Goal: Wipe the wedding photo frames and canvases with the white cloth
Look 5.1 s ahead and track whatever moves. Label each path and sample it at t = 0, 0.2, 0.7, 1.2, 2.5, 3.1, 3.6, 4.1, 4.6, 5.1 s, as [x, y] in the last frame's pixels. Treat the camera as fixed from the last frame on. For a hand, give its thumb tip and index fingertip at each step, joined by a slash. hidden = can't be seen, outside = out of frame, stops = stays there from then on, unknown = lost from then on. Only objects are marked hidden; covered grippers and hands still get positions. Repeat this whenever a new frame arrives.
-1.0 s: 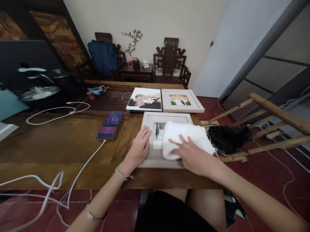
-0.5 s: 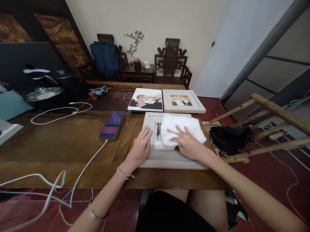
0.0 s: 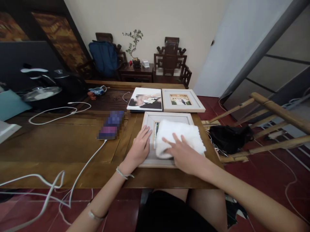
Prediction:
white cloth: [179, 139] [172, 153] [165, 126] [183, 113] [191, 149] [184, 115] [185, 163] [185, 115] [190, 154] [188, 123]
right hand: [178, 156]/[163, 151] [174, 175]/[159, 170] [161, 139]/[153, 138] [181, 123]/[171, 122] [191, 169]/[173, 164] [184, 127]/[172, 122] [190, 184]/[167, 180] [185, 128]/[172, 123] [198, 172]/[174, 167] [189, 135]/[176, 133]

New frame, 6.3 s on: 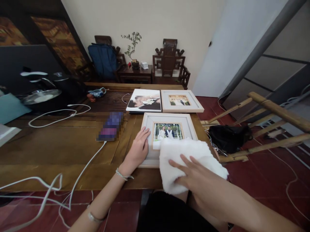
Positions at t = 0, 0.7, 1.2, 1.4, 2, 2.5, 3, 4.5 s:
white cloth: [189, 165] [178, 132] [162, 145] [162, 123] [191, 116] [196, 117] [184, 131] [184, 132]
left hand: [147, 139]/[153, 132] [147, 140]/[153, 132] [142, 133]/[148, 126] [147, 136]/[148, 126] [145, 141]/[153, 133] [145, 142]/[153, 133] [146, 140]/[152, 131] [146, 141]/[155, 130]
right hand: [194, 186]/[173, 182] [177, 148]/[164, 142] [158, 162]/[150, 159] [159, 135]/[152, 135] [191, 128]/[179, 125] [209, 133]/[190, 122] [184, 145]/[173, 143] [188, 147]/[171, 141]

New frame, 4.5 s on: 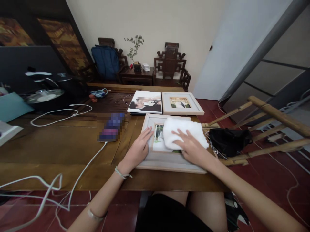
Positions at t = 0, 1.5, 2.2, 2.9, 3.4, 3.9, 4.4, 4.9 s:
white cloth: [184, 134] [171, 149] [176, 150] [198, 121] [176, 116] [203, 150] [184, 115] [191, 165]
right hand: [188, 150]/[172, 142] [171, 166]/[158, 164] [173, 167]/[162, 166] [197, 130]/[185, 126] [172, 125]/[166, 126] [209, 171]/[188, 167] [184, 126]/[173, 121] [196, 188]/[174, 181]

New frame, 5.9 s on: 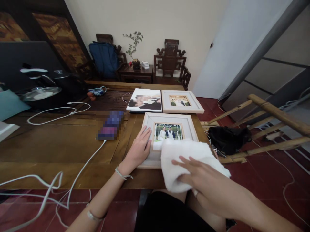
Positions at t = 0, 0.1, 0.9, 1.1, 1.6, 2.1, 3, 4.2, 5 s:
white cloth: [190, 164] [187, 167] [187, 149] [184, 168] [176, 116] [173, 162] [194, 117] [195, 151] [186, 127]
right hand: [196, 184]/[174, 179] [195, 190]/[172, 184] [191, 165]/[171, 162] [193, 189]/[169, 186] [178, 128]/[164, 125] [172, 182]/[156, 177] [192, 127]/[183, 125] [197, 170]/[182, 163] [186, 140]/[173, 135]

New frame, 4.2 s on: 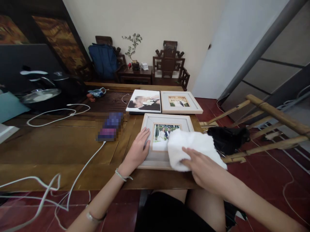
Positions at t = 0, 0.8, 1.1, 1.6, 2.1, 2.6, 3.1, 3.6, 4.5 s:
white cloth: [194, 151] [185, 127] [191, 171] [181, 117] [185, 158] [161, 124] [168, 147] [179, 141] [175, 166]
left hand: [150, 141]/[153, 131] [150, 140]/[153, 131] [150, 140]/[153, 130] [150, 140]/[153, 131] [151, 140]/[152, 131] [148, 136]/[148, 125] [147, 137]/[149, 127] [151, 142]/[154, 132] [150, 140]/[153, 132]
right hand: [196, 169]/[181, 163] [185, 140]/[172, 136] [196, 195]/[171, 190] [180, 129]/[168, 123] [187, 179]/[167, 177] [159, 138]/[151, 136] [172, 161]/[154, 162] [184, 156]/[167, 155] [177, 186]/[161, 181]

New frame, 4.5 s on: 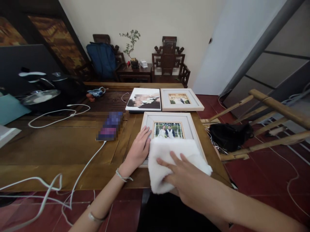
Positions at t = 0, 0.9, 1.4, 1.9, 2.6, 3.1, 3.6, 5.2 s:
white cloth: [176, 164] [200, 167] [216, 147] [201, 162] [204, 166] [204, 166] [204, 166] [203, 156]
wooden frame with green garden wedding photo: [169, 137] [169, 136] [168, 137] [162, 94] [182, 90] [181, 95] stops
left hand: [150, 139]/[154, 130] [147, 138]/[140, 125] [145, 138]/[143, 132] [130, 104]/[134, 103] unknown
right hand: [179, 185]/[163, 180] [219, 182]/[203, 195] [233, 167]/[225, 174] [205, 182]/[199, 178] [203, 94]/[205, 97] [199, 101]/[201, 104] [200, 101]/[202, 104] [196, 162]/[197, 168]

